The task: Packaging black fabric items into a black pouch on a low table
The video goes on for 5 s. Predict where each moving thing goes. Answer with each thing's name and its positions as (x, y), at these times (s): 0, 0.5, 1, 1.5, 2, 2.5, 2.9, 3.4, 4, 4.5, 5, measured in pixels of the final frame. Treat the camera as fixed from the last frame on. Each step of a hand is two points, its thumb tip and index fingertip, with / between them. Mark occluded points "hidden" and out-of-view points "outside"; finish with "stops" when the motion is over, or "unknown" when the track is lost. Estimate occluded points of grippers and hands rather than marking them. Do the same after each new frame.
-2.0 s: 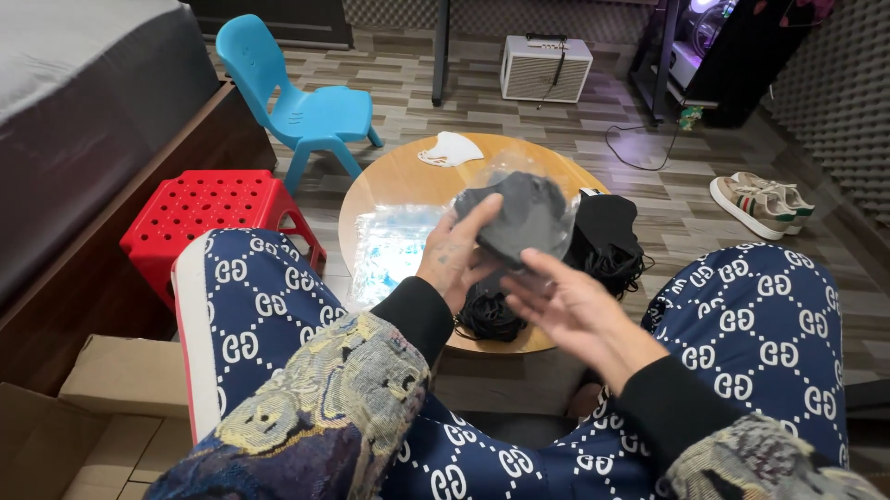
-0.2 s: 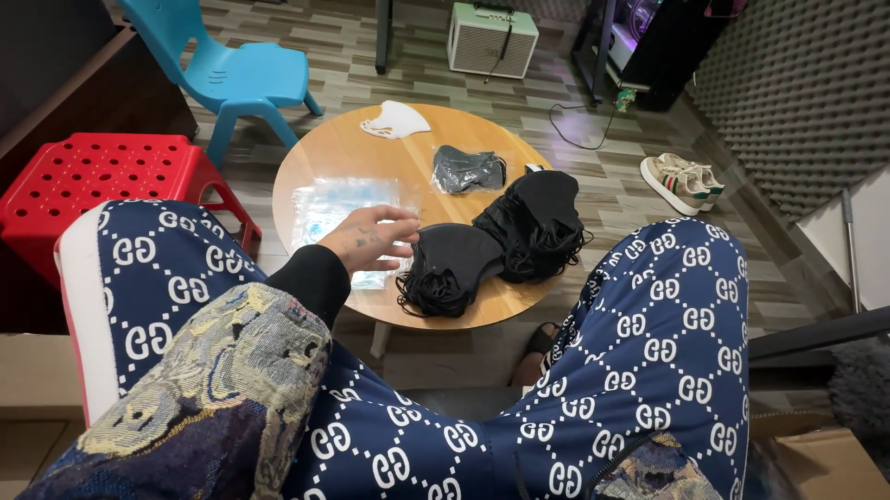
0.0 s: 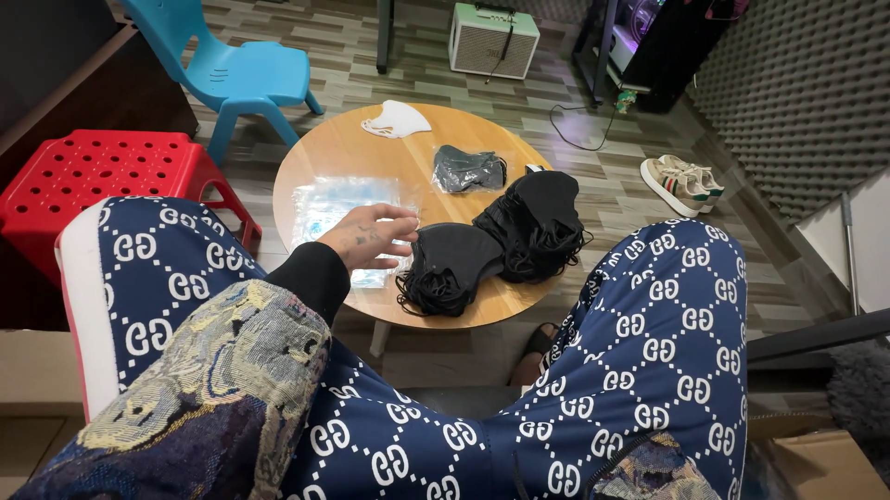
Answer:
small stack of black fabric masks: hidden hidden hidden hidden hidden hidden (468, 250) (449, 254) (418, 257) stops
left hand: (417, 222)/(409, 220) (418, 225)/(407, 223) (408, 223)/(393, 223) (414, 243)/(402, 241) (412, 256)/(405, 255) (414, 262)/(408, 260) (426, 238)/(411, 238) (439, 228)/(429, 245) (408, 234)/(403, 250) stops

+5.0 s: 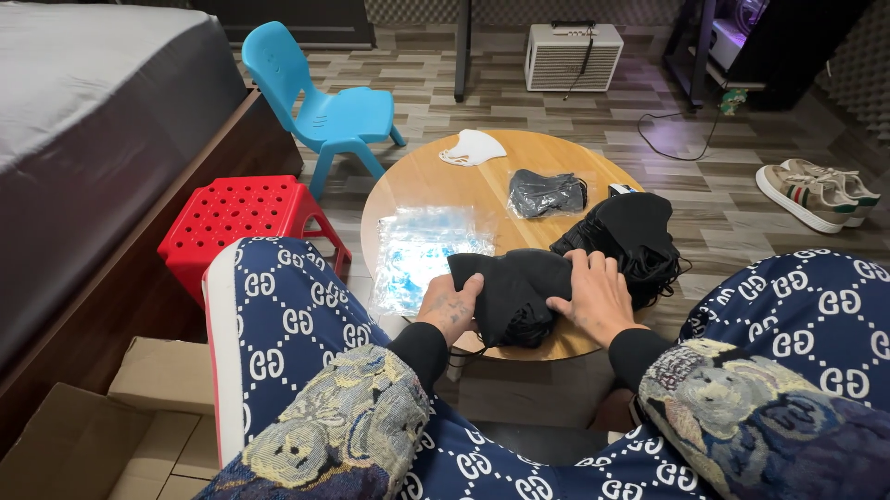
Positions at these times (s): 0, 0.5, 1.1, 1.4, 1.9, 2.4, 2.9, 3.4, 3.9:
small stack of black fabric masks: (489, 290) (485, 284) (495, 289) (508, 293) (518, 291) (526, 289) (516, 289) (477, 284) (483, 288)
black fabric mask: (538, 274) (568, 266) (513, 298) hidden hidden hidden hidden hidden hidden
left hand: (482, 272)/(474, 286) (477, 260)/(468, 273) (493, 273)/(495, 286) (500, 267)/(504, 280) (501, 249)/(502, 266) (489, 237)/(496, 235) (510, 267)/(506, 283) (470, 262)/(464, 274) (474, 266)/(467, 278)
right hand: (553, 300)/(572, 261) (604, 246)/(599, 242) (538, 280)/(536, 277) (540, 274)/(544, 272) (542, 261)/(542, 257) (547, 255)/(533, 262) (534, 251)/(525, 257) (538, 306)/(538, 283) (546, 307)/(553, 272)

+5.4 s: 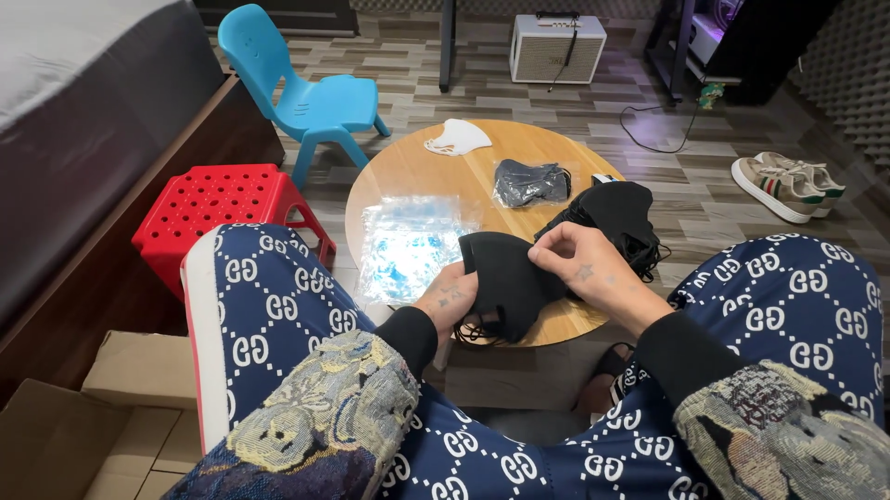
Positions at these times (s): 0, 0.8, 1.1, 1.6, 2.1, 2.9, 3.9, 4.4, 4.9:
small stack of black fabric masks: (501, 281) (518, 277) (515, 280) (505, 281) (474, 278) (476, 278) (500, 282) (505, 280) (518, 278)
left hand: (507, 258)/(505, 276) (475, 221)/(480, 223) (480, 227)/(487, 227) (501, 262)/(495, 279) (466, 253)/(460, 269) (468, 255)/(459, 269) (495, 258)/(490, 268) (486, 211)/(492, 252) (472, 226)/(484, 230)
right hand: (534, 258)/(537, 256) (544, 241)/(531, 252) (532, 242)/(520, 260) (526, 234)/(517, 249) (525, 295)/(527, 274) (536, 297)/(550, 271) (535, 260)/(538, 256) (539, 258)/(543, 253) (543, 241)/(531, 251)

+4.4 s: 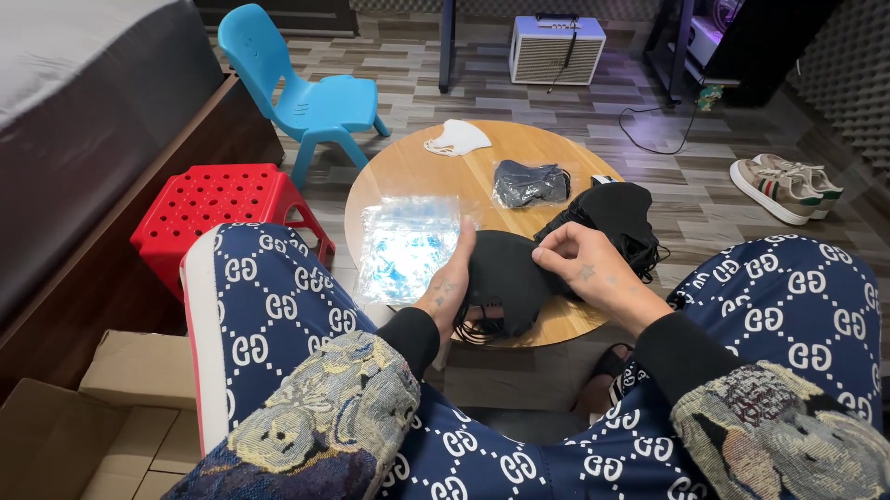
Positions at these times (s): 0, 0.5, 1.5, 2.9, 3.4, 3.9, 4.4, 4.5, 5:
small stack of black fabric masks: (503, 279) (517, 278) (489, 277) (477, 274) (469, 265) (489, 275) (507, 272) (507, 274) (514, 274)
black fabric mask: hidden hidden hidden (523, 286) (565, 277) (505, 275) hidden hidden hidden
left hand: (485, 210)/(490, 251) (470, 225)/(483, 229) (478, 258)/(473, 271) (469, 256)/(464, 269) (463, 245)/(461, 258) (491, 254)/(489, 260) (488, 215)/(493, 248) (500, 210)/(496, 245) (470, 220)/(483, 218)
right hand: (537, 257)/(541, 252) (542, 241)/(530, 250) (529, 243)/(527, 258) (539, 287)/(548, 268) (587, 253)/(583, 252) (535, 254)/(534, 248) (537, 248)/(542, 246) (537, 247)/(543, 241) (539, 240)/(526, 250)

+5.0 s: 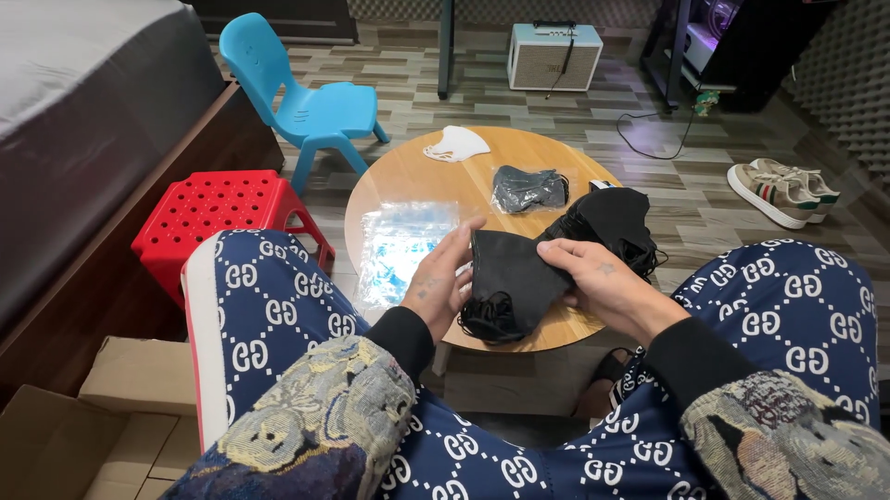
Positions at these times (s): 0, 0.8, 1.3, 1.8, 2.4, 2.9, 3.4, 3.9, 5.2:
small stack of black fabric masks: (515, 281) (509, 282) (475, 278) (472, 277) (473, 280) (469, 270) (492, 286) (507, 285) (515, 283)
black fabric mask: hidden hidden hidden hidden (524, 286) (577, 273) (506, 285) hidden hidden
left hand: (470, 227)/(483, 225) (501, 251)/(503, 266) (471, 261)/(463, 273) (464, 263)/(459, 275) (464, 263)/(460, 274) (465, 252)/(461, 266) (498, 258)/(494, 269) (497, 240)/(501, 267) (476, 229)/(491, 224)
right hand: (539, 247)/(526, 256) (528, 244)/(517, 248) (529, 289)/(525, 270) (529, 303)/(529, 279) (538, 297)/(552, 273) (609, 249)/(607, 250) (539, 270)/(539, 266) (543, 268)/(547, 266) (538, 249)/(522, 261)

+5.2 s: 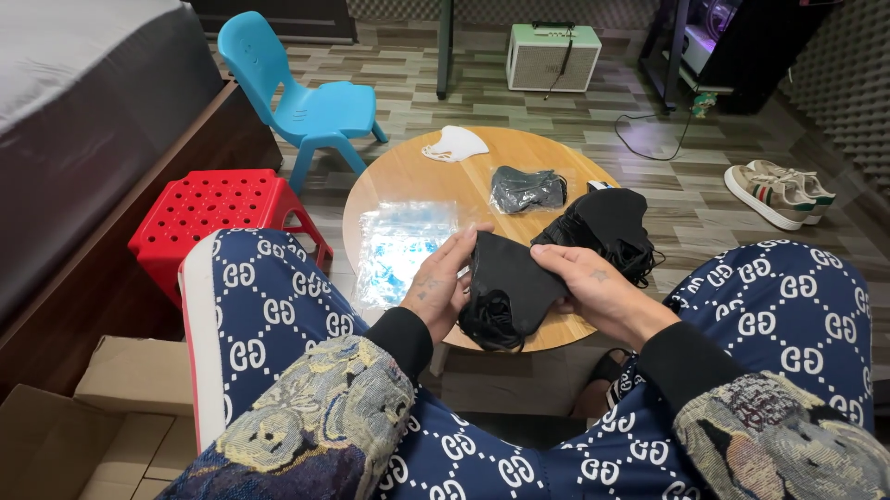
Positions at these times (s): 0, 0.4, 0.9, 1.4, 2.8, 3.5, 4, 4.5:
small stack of black fabric masks: (512, 285) (511, 284) (476, 283) (469, 281) (469, 273) (493, 285) (505, 286) (512, 282)
black fabric mask: hidden hidden hidden (529, 278) (568, 276) (508, 285) hidden hidden
left hand: (473, 230)/(489, 226) (469, 224)/(490, 232) (467, 266)/(463, 277) (462, 262)/(456, 269) (467, 257)/(461, 268) (501, 272)/(499, 274) (490, 240)/(492, 265) (473, 225)/(482, 223)
right hand: (535, 250)/(519, 262) (534, 244)/(518, 255) (530, 265)/(523, 266) (523, 308)/(521, 289) (594, 254)/(588, 250) (532, 265)/(539, 258) (532, 264)/(542, 255) (535, 247)/(522, 254)

